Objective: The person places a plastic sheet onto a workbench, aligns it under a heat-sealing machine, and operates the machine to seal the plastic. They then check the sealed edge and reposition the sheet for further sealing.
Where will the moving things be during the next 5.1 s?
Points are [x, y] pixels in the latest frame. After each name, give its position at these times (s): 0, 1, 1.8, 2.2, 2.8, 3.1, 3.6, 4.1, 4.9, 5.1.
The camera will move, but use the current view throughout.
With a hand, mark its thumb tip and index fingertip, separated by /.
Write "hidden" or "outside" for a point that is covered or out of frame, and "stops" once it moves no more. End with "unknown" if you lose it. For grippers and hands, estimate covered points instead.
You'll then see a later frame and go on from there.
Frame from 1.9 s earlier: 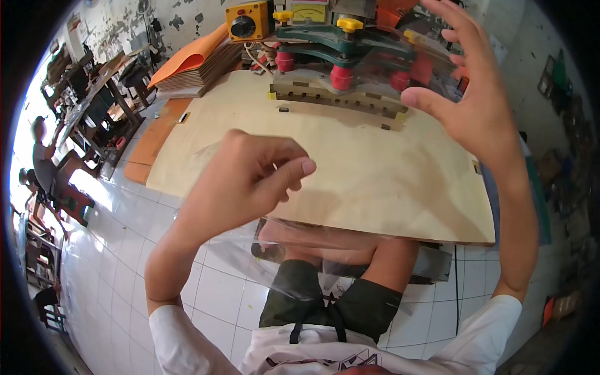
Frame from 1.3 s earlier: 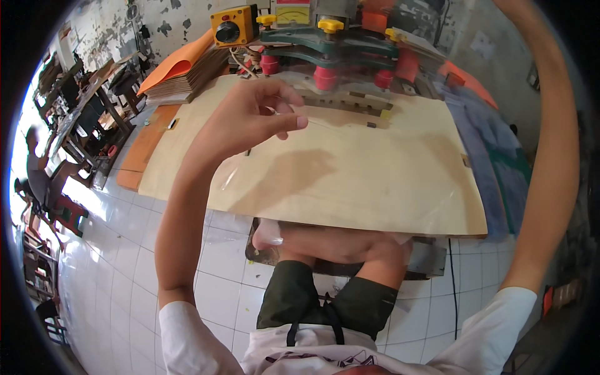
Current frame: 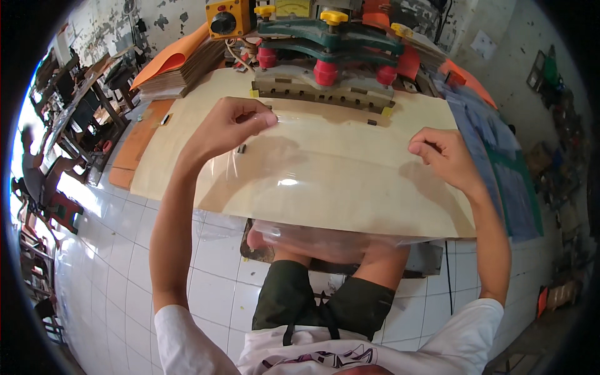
clear plastic sheet: [328, 183] [345, 200] [351, 192] [340, 188] [337, 191] [333, 190] [321, 191] [308, 193] [344, 192] [345, 192]
left hand: [270, 121]/[265, 125] [285, 86]/[282, 63] [371, 186]/[372, 160] [371, 186]/[375, 166] [372, 189]/[374, 170] [359, 191]/[357, 178] [329, 232]/[332, 202] [195, 163]/[188, 157] [331, 208]/[341, 185] [318, 182]/[313, 149]
right hand: [414, 149]/[415, 151] [409, 132]/[411, 140] [492, 184]/[484, 166] [474, 140]/[465, 129] [413, 194]/[410, 178] [399, 191]/[397, 177] [406, 197]/[406, 180] [407, 195]/[410, 178] [405, 198]/[409, 181] [405, 199]/[409, 181]

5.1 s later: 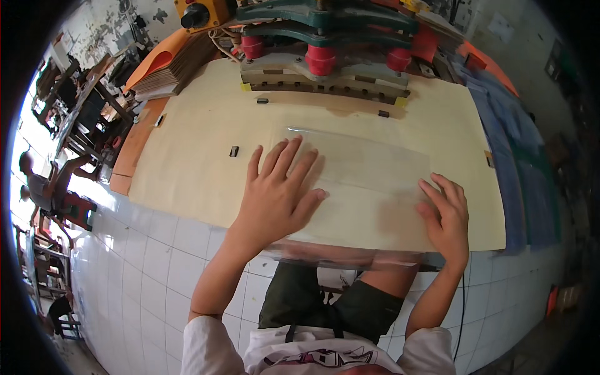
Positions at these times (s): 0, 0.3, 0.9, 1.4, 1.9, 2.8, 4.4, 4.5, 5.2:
clear plastic sheet: [352, 199] [347, 198] [349, 196] [353, 197] [358, 195] [498, 172] hidden hidden hidden
left hand: [320, 190]/[313, 151] [315, 198]/[311, 164] [314, 203]/[315, 178] [313, 201]/[316, 177] [312, 206]/[315, 181] [264, 168]/[265, 141] [289, 183]/[290, 163] [292, 183]/[293, 163] [297, 181]/[294, 160]
right hand: [420, 206]/[426, 184] [420, 205]/[425, 183] [431, 196]/[436, 172] [421, 140]/[421, 142] [405, 150]/[406, 156] [559, 142]/[551, 138] [451, 109]/[454, 96] [436, 125]/[438, 110] [379, 141]/[380, 122]

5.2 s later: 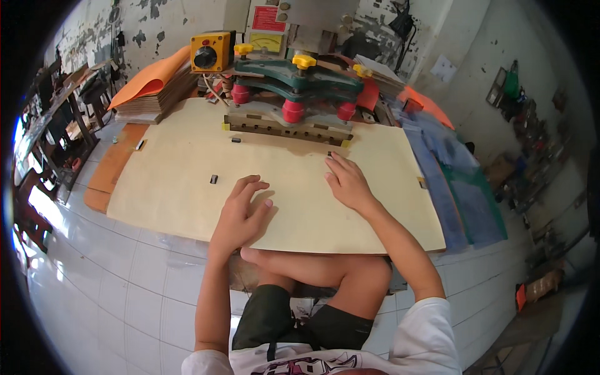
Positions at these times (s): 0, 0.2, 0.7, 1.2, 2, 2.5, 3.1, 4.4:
left hand: [269, 203]/[266, 187] [268, 202]/[265, 186] [269, 205]/[267, 191] [360, 257]/[367, 249] [462, 368]/[466, 361] [329, 205]/[325, 204] [326, 203]/[322, 203] [317, 219]/[313, 209]
right hand: [328, 176]/[329, 161] [330, 175]/[328, 167] [328, 184]/[326, 182] [325, 199]/[323, 197] [326, 199]/[326, 197] [478, 225]/[484, 223] [485, 246]/[489, 250] [471, 173]/[469, 172]

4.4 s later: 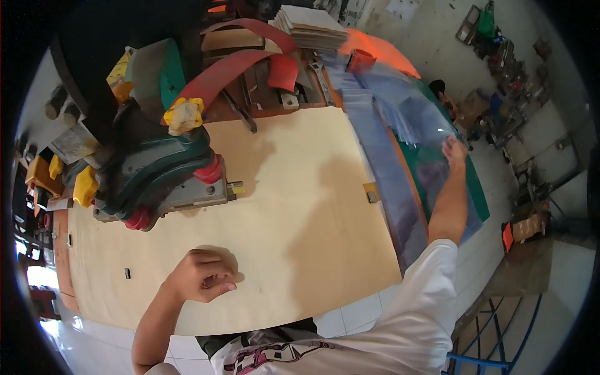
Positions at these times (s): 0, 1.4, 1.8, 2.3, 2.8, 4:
clear plastic sheet: hidden [465, 193] [460, 195] [456, 190] [459, 193] [195, 283]
right hand: [453, 139]/[450, 136] [476, 222]/[481, 227] [474, 222]/[480, 222] [475, 221]/[479, 220] [488, 202]/[491, 203] [236, 343]/[221, 341]

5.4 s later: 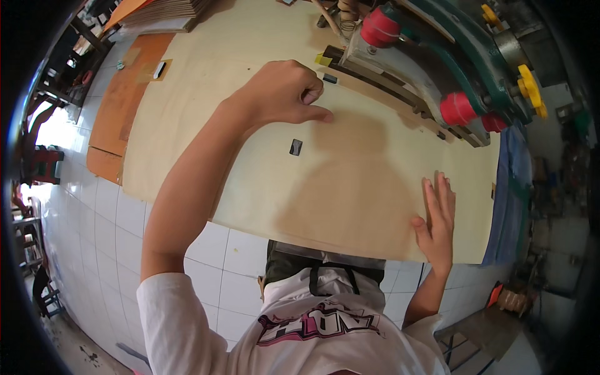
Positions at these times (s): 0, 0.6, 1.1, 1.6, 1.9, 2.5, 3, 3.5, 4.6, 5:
clear plastic sheet: [356, 187] [355, 185] [349, 187] [349, 187] [349, 186] [361, 182] [368, 182] [363, 181] stops
left hand: [324, 116]/[290, 99] [321, 119]/[287, 97] [312, 116]/[288, 96] [313, 115]/[287, 98] [313, 115]/[288, 100] [310, 113]/[286, 97] [305, 109]/[286, 96] [313, 113]/[287, 97] stops

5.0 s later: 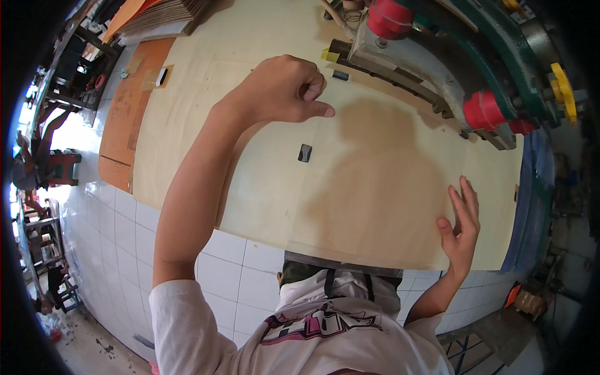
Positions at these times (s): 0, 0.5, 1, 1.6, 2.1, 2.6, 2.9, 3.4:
clear plastic sheet: [375, 185] [373, 183] [382, 193] [383, 188] [387, 185] [389, 187] [390, 187] [390, 182]
left hand: [322, 112]/[293, 97] [321, 110]/[294, 96] [326, 107]/[298, 95] [313, 88]/[295, 88] [314, 91]/[295, 88] [311, 99]/[293, 93] [318, 107]/[299, 97] [315, 113]/[300, 98]
right hand: [439, 217]/[453, 188] [439, 216]/[453, 187] [442, 213]/[454, 189] [443, 202]/[453, 180] [443, 204]/[452, 183] [441, 211]/[453, 190] [440, 214]/[452, 192] [438, 216]/[450, 194]

